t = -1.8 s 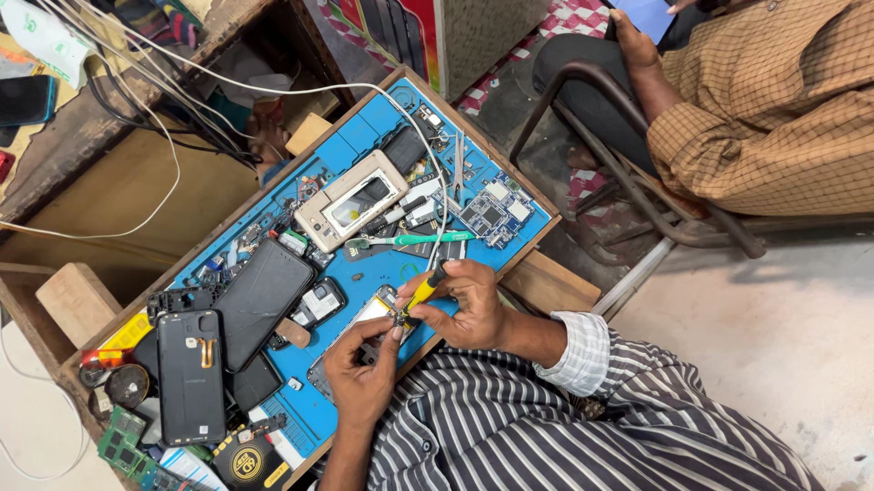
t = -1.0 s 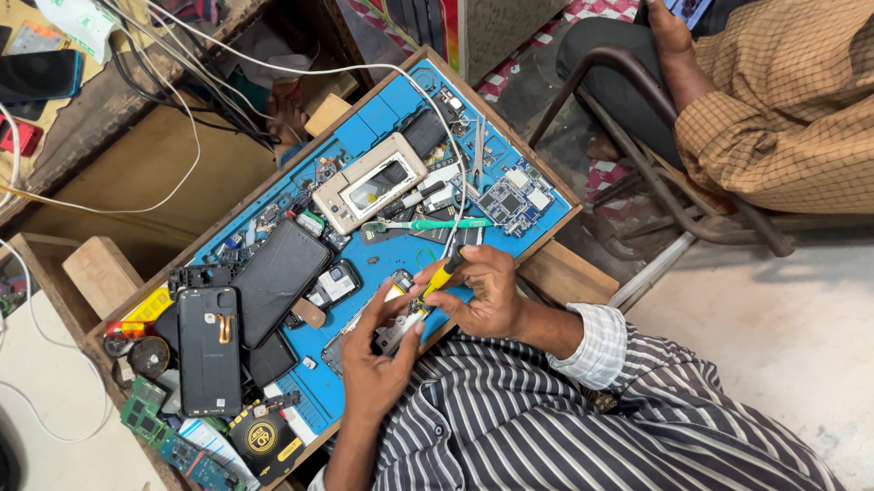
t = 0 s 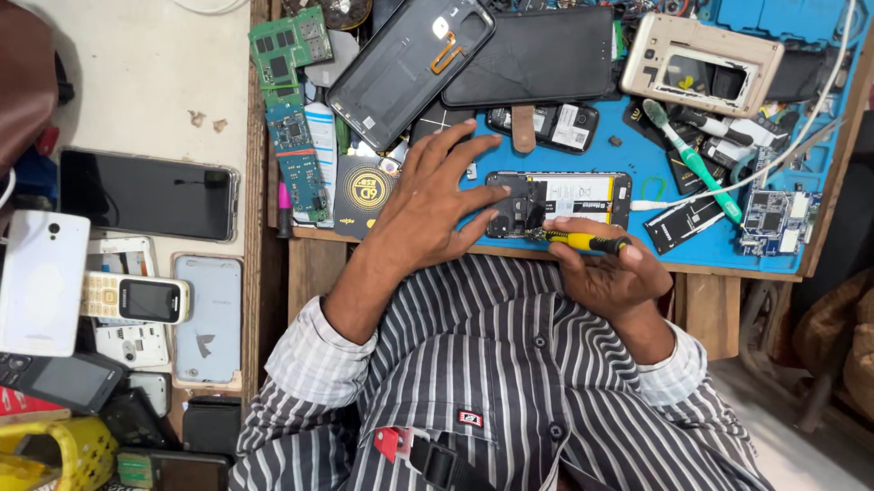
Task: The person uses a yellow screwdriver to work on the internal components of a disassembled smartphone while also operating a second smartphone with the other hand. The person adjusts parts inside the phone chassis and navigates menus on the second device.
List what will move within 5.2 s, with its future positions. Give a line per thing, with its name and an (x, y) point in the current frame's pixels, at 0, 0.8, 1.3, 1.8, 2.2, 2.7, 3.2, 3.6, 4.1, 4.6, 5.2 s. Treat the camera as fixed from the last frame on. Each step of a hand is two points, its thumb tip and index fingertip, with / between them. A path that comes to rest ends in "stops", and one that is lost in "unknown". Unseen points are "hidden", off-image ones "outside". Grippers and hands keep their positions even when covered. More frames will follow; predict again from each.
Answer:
yellow screwdriver: (579, 241) (567, 224) (529, 228) (509, 230) (519, 238) (518, 230) (578, 193) (516, 204) (650, 195) stops
left hand: (491, 218)/(500, 196) (482, 217)/(492, 192) (490, 216)/(489, 194) (473, 202)/(488, 191) (461, 182)/(473, 170) (455, 181)/(471, 166) (454, 176)/(468, 164) (451, 174)/(466, 164) (546, 237)/(541, 206) (539, 229)/(540, 224) (551, 238)/(555, 215)
right hand: (558, 243)/(622, 248) (541, 233)/(601, 229) (511, 237)/(558, 227) (493, 258)/(531, 227) (502, 256)/(534, 229) (500, 260)/(529, 227) (547, 210)/(626, 177) (503, 221)/(545, 197) (647, 201)/(714, 180) (637, 202)/(704, 184) (644, 201)/(704, 176)

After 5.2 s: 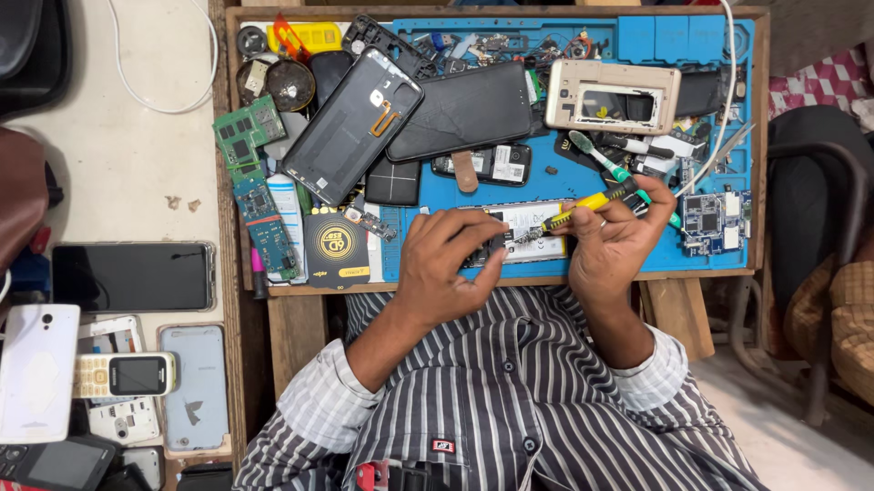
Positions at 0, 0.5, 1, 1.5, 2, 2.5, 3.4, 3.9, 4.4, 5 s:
yellow screwdriver: (587, 205) (585, 206) (585, 205) (587, 206) (660, 194) (637, 200) (629, 200) (629, 202) (693, 204) (645, 200)
small metal phone part: (423, 211) (423, 211) (423, 211) (423, 211) (423, 211) (423, 211) (418, 216) (417, 218) (420, 221) (483, 200)
left hand: (503, 252)/(502, 231) (515, 248)/(509, 238) (517, 248)/(508, 243) (522, 250)/(513, 243) (384, 210)/(381, 191) (427, 230)/(424, 202) (419, 242)/(412, 222) (418, 238)/(407, 219) (426, 234)/(417, 218) (586, 162)/(580, 145)
right hand: (583, 209)/(632, 180) (575, 204)/(626, 180) (574, 204)/(625, 182) (578, 205)/(628, 181) (655, 193)/(713, 184) (628, 204)/(689, 192) (617, 202)/(677, 191) (615, 205)/(677, 194) (681, 201)/(757, 201) (628, 202)/(698, 202)

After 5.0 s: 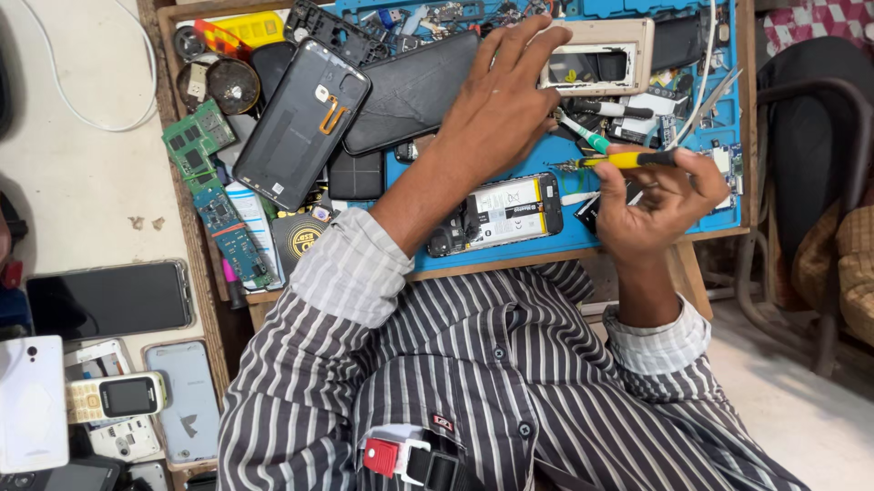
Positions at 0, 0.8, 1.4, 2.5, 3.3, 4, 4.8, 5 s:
yellow screwdriver: (617, 161) (650, 150) (644, 173) (472, 193) (450, 193) (418, 194) (382, 195) (359, 187)
small metal phone part: (448, 181) (531, 140) stops
left hand: (552, 127)/(543, 110) (557, 194)/(547, 177) (546, 187)/(543, 178) (398, 209)/(392, 199) (407, 208)/(401, 201) (364, 213)/(357, 197) (388, 223)/(390, 197) (408, 210)/(401, 196)
right hand: (601, 165)/(673, 157) (648, 152)/(718, 134) (630, 171)/(714, 169) (462, 211)/(513, 185) (433, 209)/(469, 186) (395, 225)/(382, 200) (392, 249)/(379, 217) (646, 188)/(677, 165)

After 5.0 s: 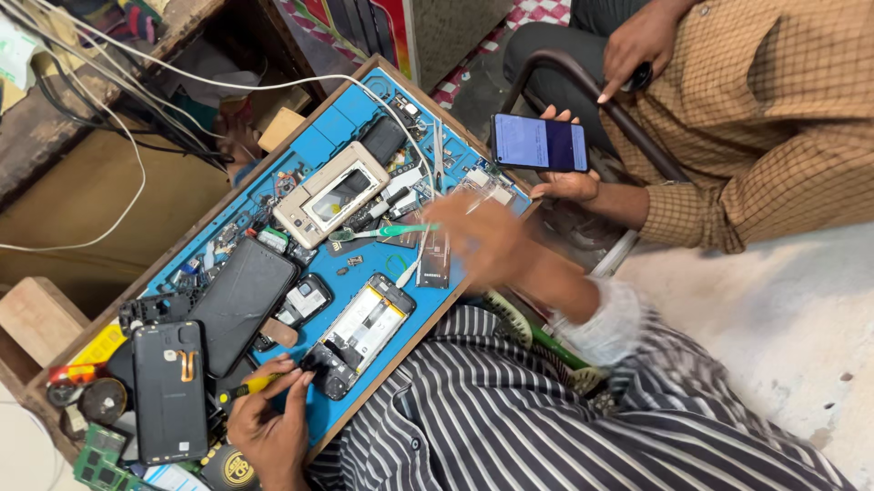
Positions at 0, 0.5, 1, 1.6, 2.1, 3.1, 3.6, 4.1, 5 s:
yellow screwdriver: (255, 385) (251, 384) (261, 383) (262, 386) (285, 371) (297, 363) stops
smartphone with lit screen: (539, 143) (539, 143) (549, 142) (542, 140) (542, 136) (371, 200) (368, 210) stops
left hand: (309, 372)/(295, 367) (307, 372)/(297, 369) (315, 371)/(305, 370) (316, 376)/(305, 374) (326, 371)/(312, 366) (323, 372)/(308, 371) (325, 370)/(310, 370) stops
right hand: (436, 244)/(433, 220) (546, 192)/(548, 110) (548, 189)/(554, 132) (540, 177)/(542, 107) (528, 174)/(536, 107) (338, 224)/(370, 158) (419, 203)/(396, 211) (393, 171)/(361, 170) (371, 156)/(340, 155)

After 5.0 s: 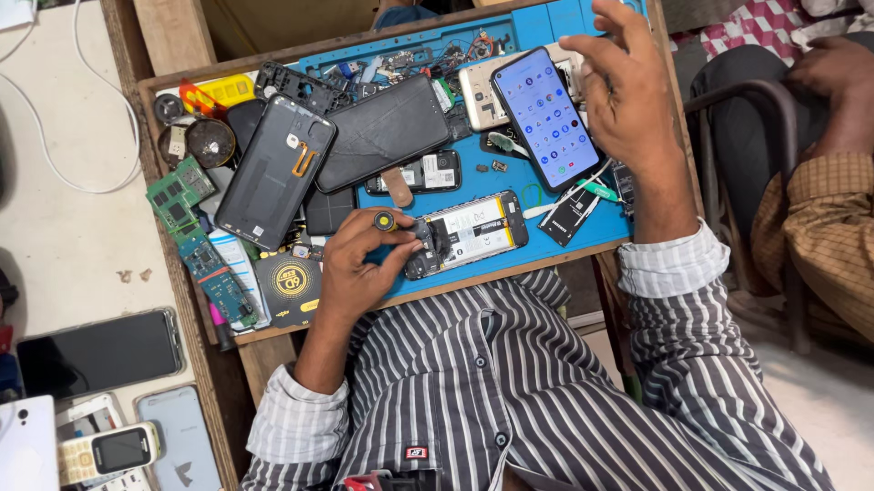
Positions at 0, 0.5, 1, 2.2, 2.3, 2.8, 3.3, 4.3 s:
right hand: (592, 71)/(570, 49) (581, 84)/(560, 68) (582, 98)/(557, 73) (629, 160)/(614, 148) (628, 164)/(615, 164) (606, 162)/(592, 149) (601, 170)/(582, 158) (594, 167)/(589, 157)

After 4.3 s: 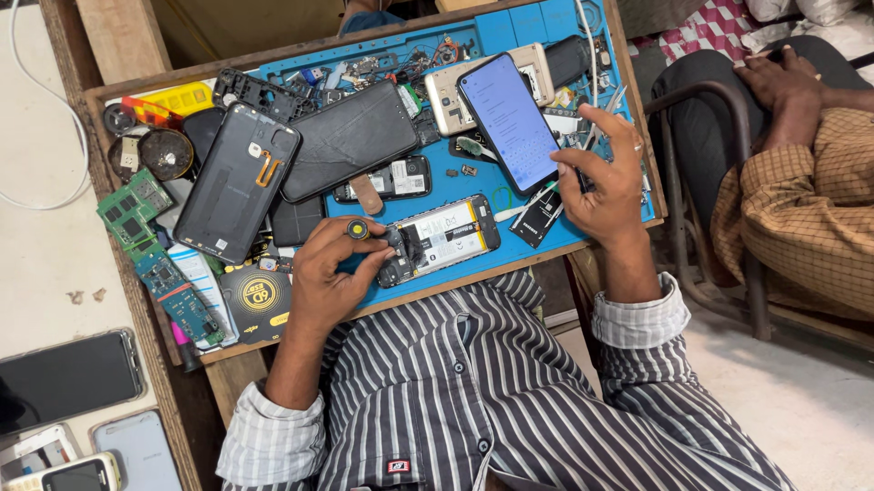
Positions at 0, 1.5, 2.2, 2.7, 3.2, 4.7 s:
right hand: (562, 165)/(557, 156) (566, 168)/(555, 156) (562, 158)/(548, 146) (567, 163)/(555, 154) (562, 161)/(552, 149) (578, 150)/(567, 140)

